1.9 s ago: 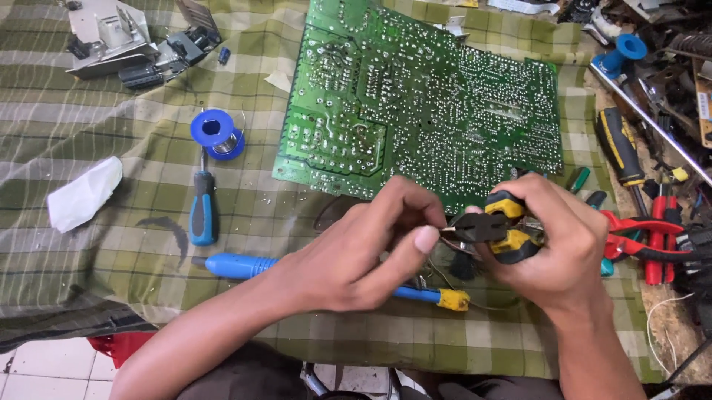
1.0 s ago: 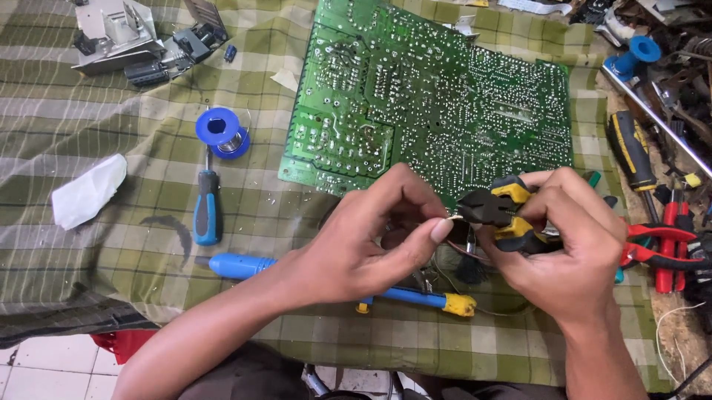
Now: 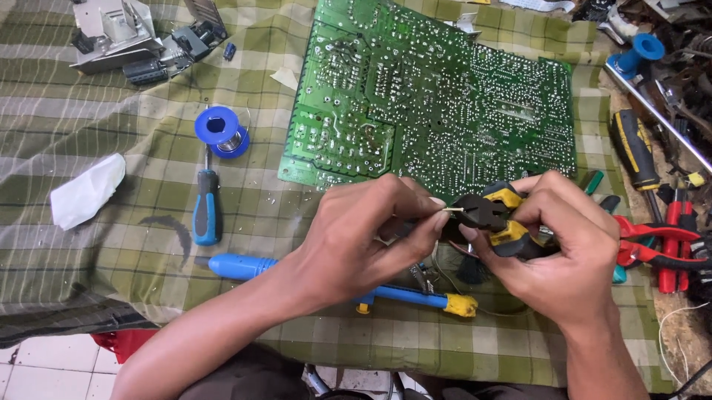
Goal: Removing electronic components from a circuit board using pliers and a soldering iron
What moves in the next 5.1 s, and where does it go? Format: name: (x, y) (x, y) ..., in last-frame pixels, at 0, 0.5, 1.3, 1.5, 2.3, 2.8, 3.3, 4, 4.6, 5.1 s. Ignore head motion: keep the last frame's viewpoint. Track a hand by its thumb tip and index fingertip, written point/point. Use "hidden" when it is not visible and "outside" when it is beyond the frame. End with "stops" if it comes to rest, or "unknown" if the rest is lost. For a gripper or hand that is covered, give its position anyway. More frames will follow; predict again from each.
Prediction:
yellow and black cutting pliers: (508, 218) (508, 219) (509, 220) (511, 224) (510, 218) (510, 221) (523, 229) (488, 264) (500, 260) (502, 247)
short thin pale wire: (451, 209) (450, 210) (451, 209) (452, 211) (455, 209) (452, 202) (447, 214) (436, 239) (435, 231) (437, 228)
left hand: (442, 223)/(423, 212) (442, 222)/(423, 214) (443, 224)/(422, 217) (444, 226)/(428, 216) (449, 224)/(430, 216) (439, 219)/(439, 208) (443, 227)/(420, 241) (423, 245)/(393, 272) (425, 236)/(390, 262) (431, 241)/(399, 266)
right hand: (468, 224)/(516, 233) (466, 226)/(514, 232) (468, 227)/(517, 239) (474, 222)/(535, 253) (468, 225)/(522, 239) (483, 207)/(532, 244) (490, 211)/(547, 244) (447, 280)/(500, 291) (462, 272)/(509, 284) (472, 249)/(520, 256)

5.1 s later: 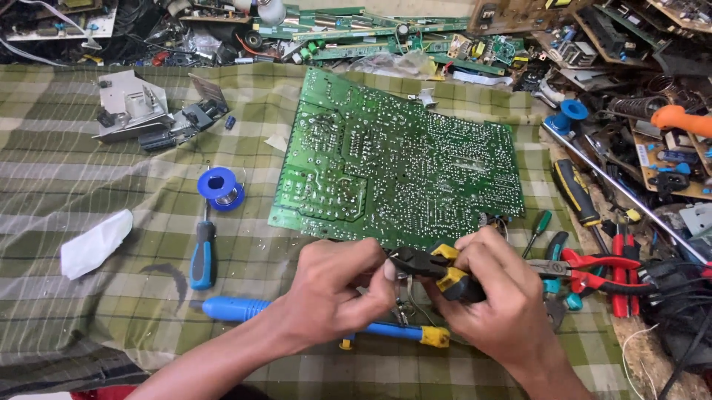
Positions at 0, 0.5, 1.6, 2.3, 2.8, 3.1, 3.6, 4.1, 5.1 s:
yellow and black cutting pliers: (447, 270) (454, 259) (450, 279) (431, 279) (430, 278) (432, 277) (436, 278) (447, 282) (445, 270)
left hand: (388, 266)/(363, 288) (391, 260)/(367, 284) (392, 265)/(379, 272) (386, 263)/(382, 263) (387, 260)/(379, 261) (388, 256)/(374, 265) (385, 255)/(370, 269) (391, 262)/(379, 276) (390, 256)/(378, 265)
right hand: (423, 273)/(462, 277) (441, 262)/(470, 266) (416, 292)/(447, 293) (421, 304)/(436, 297) (422, 303)/(435, 295) (423, 305)/(434, 294) (425, 301)/(443, 291) (427, 290)/(461, 296) (422, 274)/(443, 275)

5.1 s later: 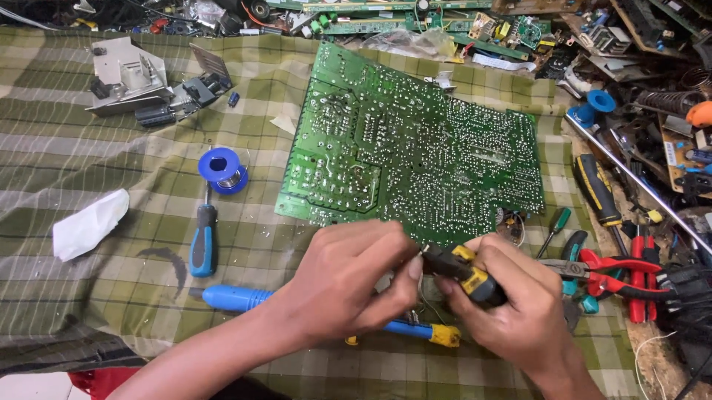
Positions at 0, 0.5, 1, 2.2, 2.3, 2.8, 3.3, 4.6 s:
yellow and black cutting pliers: (469, 273) (469, 266) (466, 265) (581, 219) (575, 218) stops
short thin pale wire: (424, 250) (417, 251) (418, 249) (424, 261) (430, 264) (447, 278) (453, 278) (406, 210)
left hand: (414, 258)/(400, 266) (412, 259)/(390, 284) (410, 260)/(385, 283) (413, 277)/(405, 274) (421, 280)/(402, 278) (442, 295)/(421, 290) (440, 290)/(420, 288) (406, 208)/(400, 203)
right hand: (444, 276)/(466, 278) (451, 275)/(484, 278) (447, 266)/(478, 274) (561, 201)/(561, 197) (487, 262)/(502, 239) (456, 286)/(464, 269) (474, 280)/(471, 271) (515, 230)/(517, 229)

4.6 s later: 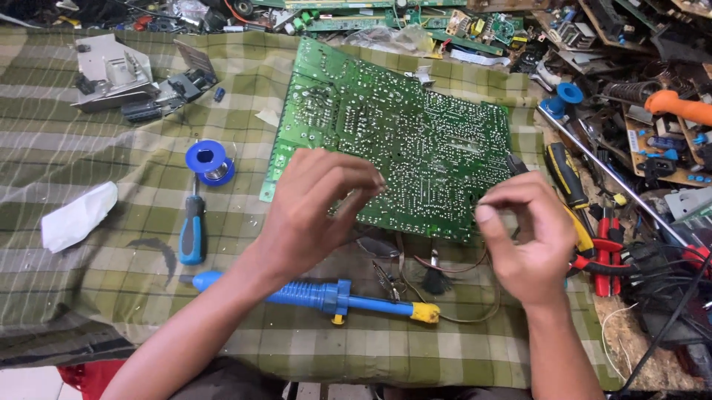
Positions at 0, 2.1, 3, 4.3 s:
short thin pale wire: (382, 189) hidden (289, 166) (290, 165)
orange-handled soldering iron: (659, 102) (557, 144) (418, 203) (417, 206)
left hand: (382, 188)/(375, 183) (302, 170)/(300, 142) stops
right hand: (482, 205)/(484, 206) (619, 195)/(580, 156) (473, 215)/(483, 216) (471, 220)/(484, 219)

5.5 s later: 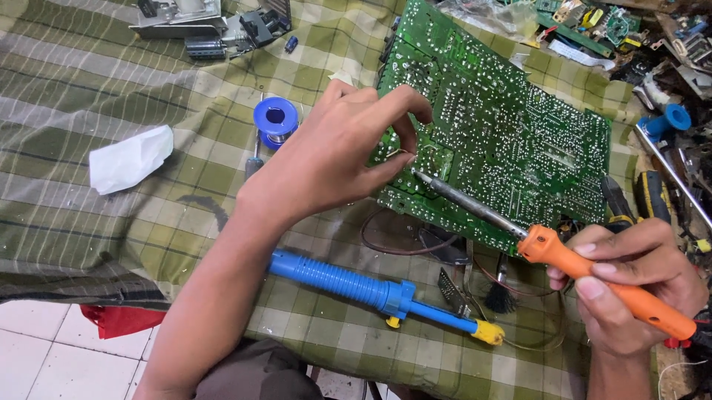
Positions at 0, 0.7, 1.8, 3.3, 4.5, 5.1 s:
left hand: (408, 161)/(424, 128) (406, 160)/(423, 128) (409, 158)/(421, 129) (406, 155)/(419, 112) stops
right hand: (588, 278)/(609, 282) (591, 278)/(608, 276) (598, 274)/(600, 275) (598, 273)/(601, 271) (594, 270)/(611, 268) (597, 268)/(611, 265)

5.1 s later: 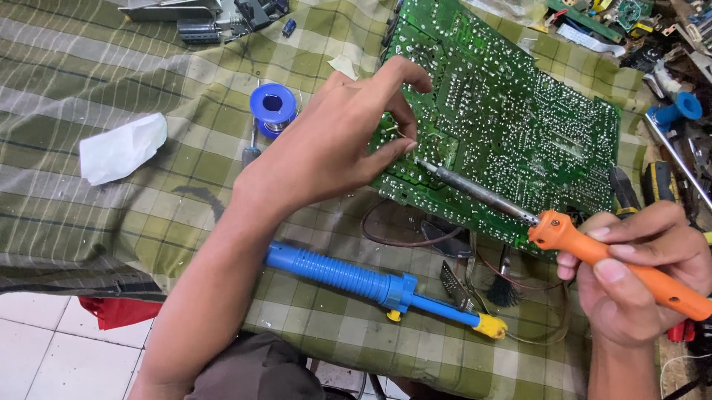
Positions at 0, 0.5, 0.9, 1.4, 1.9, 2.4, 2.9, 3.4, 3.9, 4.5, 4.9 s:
orange-handled soldering iron: (548, 229) (549, 228) (549, 229) (549, 228) (550, 228) (553, 231) (556, 230) (563, 229) (575, 226) (582, 225) (583, 225)
right hand: (607, 262)/(622, 260) (610, 259)/(621, 259) (610, 259)/(621, 263) (607, 265)/(599, 247) (607, 259)/(615, 262) (610, 265)/(603, 247) (617, 266)/(607, 248) (625, 266)/(619, 255) (639, 268)/(621, 240) (646, 269)/(624, 242) (649, 269)/(626, 243)

